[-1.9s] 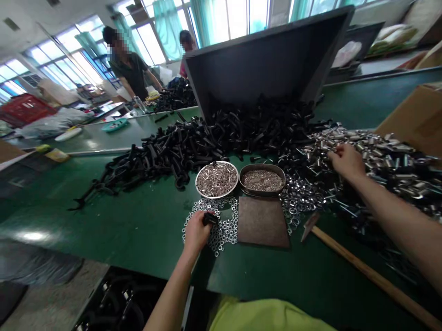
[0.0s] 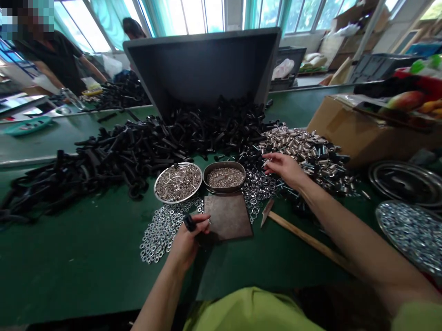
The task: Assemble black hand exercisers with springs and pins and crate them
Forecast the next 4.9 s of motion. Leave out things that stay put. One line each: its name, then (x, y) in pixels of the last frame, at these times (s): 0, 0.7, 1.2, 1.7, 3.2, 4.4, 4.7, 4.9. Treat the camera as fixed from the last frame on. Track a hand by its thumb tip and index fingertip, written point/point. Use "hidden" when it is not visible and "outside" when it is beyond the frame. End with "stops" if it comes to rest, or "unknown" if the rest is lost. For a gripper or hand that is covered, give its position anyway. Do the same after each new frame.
black exerciser handle: (192, 226) (203, 249) (219, 254) (233, 243) (221, 242) (210, 238) (208, 229) (205, 226)
silver coil spring: (267, 161) (234, 236) (235, 226) (236, 224) (225, 219) (203, 218) (203, 214) (204, 212)
left hand: (209, 221)/(207, 216) (227, 242)/(225, 236) (233, 240)/(229, 240) (247, 248)/(241, 241) (214, 220)/(231, 233) (209, 224)/(211, 228) (209, 221)/(212, 225) (211, 221)/(207, 220)
right hand: (266, 163)/(263, 159) (230, 239)/(227, 237) (229, 232)/(231, 224) (230, 230)/(230, 229) (247, 164)/(249, 161) (221, 227)/(217, 222) (219, 226)/(218, 225) (216, 219)/(217, 220)

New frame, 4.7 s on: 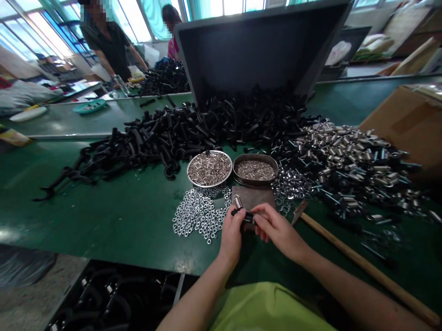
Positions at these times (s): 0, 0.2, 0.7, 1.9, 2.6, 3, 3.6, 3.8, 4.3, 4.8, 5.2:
black exerciser handle: (241, 217) (238, 214) (247, 215) (248, 217) (251, 218) (242, 208) (244, 219) (246, 218) (254, 215) stops
silver coil spring: (238, 201) (237, 200) (250, 202) hidden (253, 203) (250, 200) (244, 196) (247, 195) (258, 201) stops
wooden-handled hammer: (351, 255) (351, 255) (351, 255) (351, 255) (351, 255) (351, 255) (351, 255) (351, 255) (348, 247) (345, 241) (303, 224)
left hand: (244, 209)/(245, 214) (245, 210)/(239, 208) (253, 224)/(244, 209) (255, 228)/(246, 209) (256, 228)/(252, 204) (250, 210)/(242, 198) (233, 199)/(243, 203) (238, 199)/(246, 203) (261, 224)/(256, 202) (259, 227)/(250, 208) (259, 227)/(250, 209)
right hand: (254, 216)/(250, 215) (251, 209)/(250, 210) (227, 174)/(223, 174) (248, 206)/(248, 208) (263, 172)/(261, 171) (261, 171)/(260, 173) (256, 200)/(255, 200) (255, 202)/(255, 205) (259, 205)/(260, 207) (321, 231)/(325, 231) (284, 217)/(272, 205)

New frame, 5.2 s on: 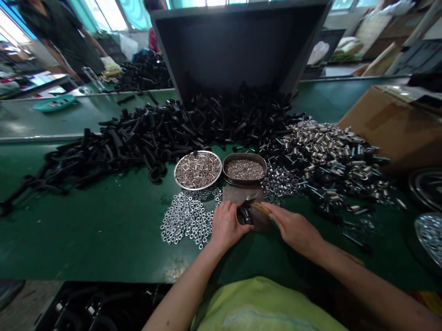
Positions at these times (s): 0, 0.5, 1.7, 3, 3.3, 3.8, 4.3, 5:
black exerciser handle: (243, 216) (244, 214) (262, 228) (253, 241) (249, 236) (244, 246) (246, 234) (246, 234)
silver coil spring: (250, 202) (251, 202) hidden (247, 206) (246, 213) (245, 223) (240, 208) (240, 208)
black-knobbed adjustment screw: hidden hidden hidden (265, 220) (263, 220) (259, 219) stops
black hooked exerciser handle: hidden hidden (154, 169) (229, 215) (230, 221) (231, 233) (229, 226) (229, 226)
wooden-handled hammer: (294, 227) (314, 234) (328, 237) stops
left hand: (251, 227)/(241, 209) (251, 226)/(241, 208) (149, 175)/(157, 172) (254, 228)/(238, 204) (250, 237)/(232, 198) (253, 250)/(234, 214) (221, 193)/(220, 184) (196, 170)/(195, 173)
right hand: (275, 216)/(262, 205) (294, 219)/(286, 204) (258, 211)/(255, 211) (261, 219)/(257, 216) (244, 217)/(242, 227) (241, 228)/(244, 231) (233, 190)/(235, 192) (211, 169)/(209, 169)

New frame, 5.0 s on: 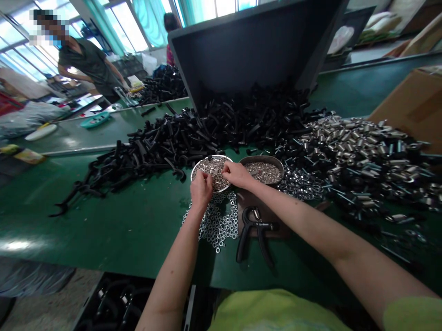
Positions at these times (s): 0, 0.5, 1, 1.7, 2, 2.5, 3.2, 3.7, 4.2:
black exerciser handle: (263, 242) (263, 242) (263, 242) (263, 241) (263, 240) (260, 237) (247, 231) stops
black-knobbed adjustment screw: (274, 226) (274, 226) (274, 227) (275, 228) (275, 228) (272, 222) (247, 214) hidden hidden
black hooked exerciser handle: (244, 232) (244, 232) (244, 232) (247, 214) (246, 216) (245, 216) (267, 233) stops
wooden-handled hammer: (360, 253) (360, 253) (360, 253) (351, 250) (316, 240) (362, 271) (328, 227) stops
left hand: (211, 176)/(210, 178) (244, 223)/(243, 222) (251, 221)/(250, 225) (254, 230)/(256, 226) (248, 233)/(256, 222) (249, 230)/(256, 219) (270, 252)/(262, 232) (258, 178)/(259, 178) (261, 171)/(261, 173)
right hand: (225, 174)/(223, 174) (259, 204)/(256, 207) (250, 208)/(247, 206) (319, 227)/(309, 213) (288, 226)/(273, 211) (324, 243)/(312, 224) (269, 175)/(269, 176) (268, 170)/(266, 169) (273, 180)/(268, 178)

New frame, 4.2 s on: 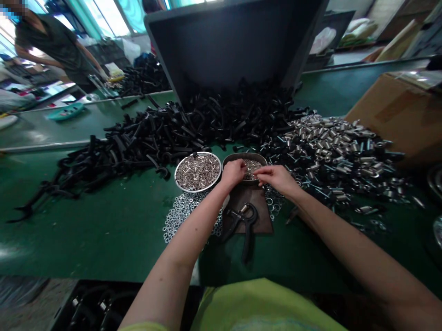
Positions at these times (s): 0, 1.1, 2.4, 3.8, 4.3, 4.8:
black exerciser handle: (231, 226) (229, 232) (230, 234) (234, 223) (190, 208) hidden
silver coil spring: (244, 209) (242, 209) (244, 206) (242, 207) (197, 194) hidden
black hooked exerciser handle: (249, 230) (248, 231) (252, 229) (251, 228) (205, 213) hidden
wooden-handled hammer: (304, 219) hidden (296, 224) (290, 239) (333, 248) (344, 250)
left hand: (245, 168)/(246, 169) (242, 218)/(239, 219) (247, 218)/(241, 217) (235, 230)/(233, 228) (195, 213)/(192, 214) unknown
right hand: (256, 177)/(251, 175) (247, 206)/(247, 206) (279, 212)/(267, 196) (277, 221)/(264, 203) (308, 227)/(303, 210) (276, 166)/(271, 160)

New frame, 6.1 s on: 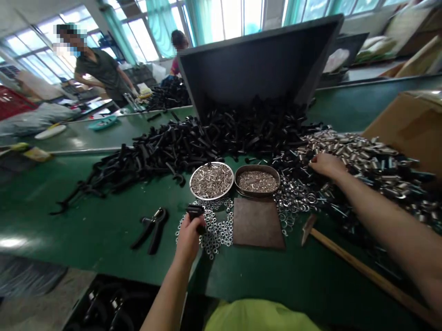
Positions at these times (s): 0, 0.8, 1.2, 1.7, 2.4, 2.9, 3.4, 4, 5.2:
black exerciser handle: (196, 216) (220, 228) (218, 227) (238, 241) (259, 252) (260, 254) (253, 244) (262, 243) (244, 243)
silver coil spring: hidden (301, 176) (280, 222) (267, 240) (270, 230) (273, 243) (261, 231) (265, 222) (244, 217)
left hand: (205, 216)/(206, 212) (212, 228)/(221, 223) (212, 229)/(219, 221) (259, 242)/(252, 236) (277, 247)/(269, 243) (275, 258)/(267, 256) (264, 243)/(263, 246) (266, 228)/(269, 241) (237, 217)/(250, 233)
right hand: (310, 163)/(313, 164) (299, 178)/(298, 173) (276, 224)/(271, 216) (264, 245)/(261, 240) (271, 234)/(266, 228) (281, 221)/(277, 222) (287, 214)/(290, 217) (274, 233)/(268, 227) (310, 174)/(300, 170)

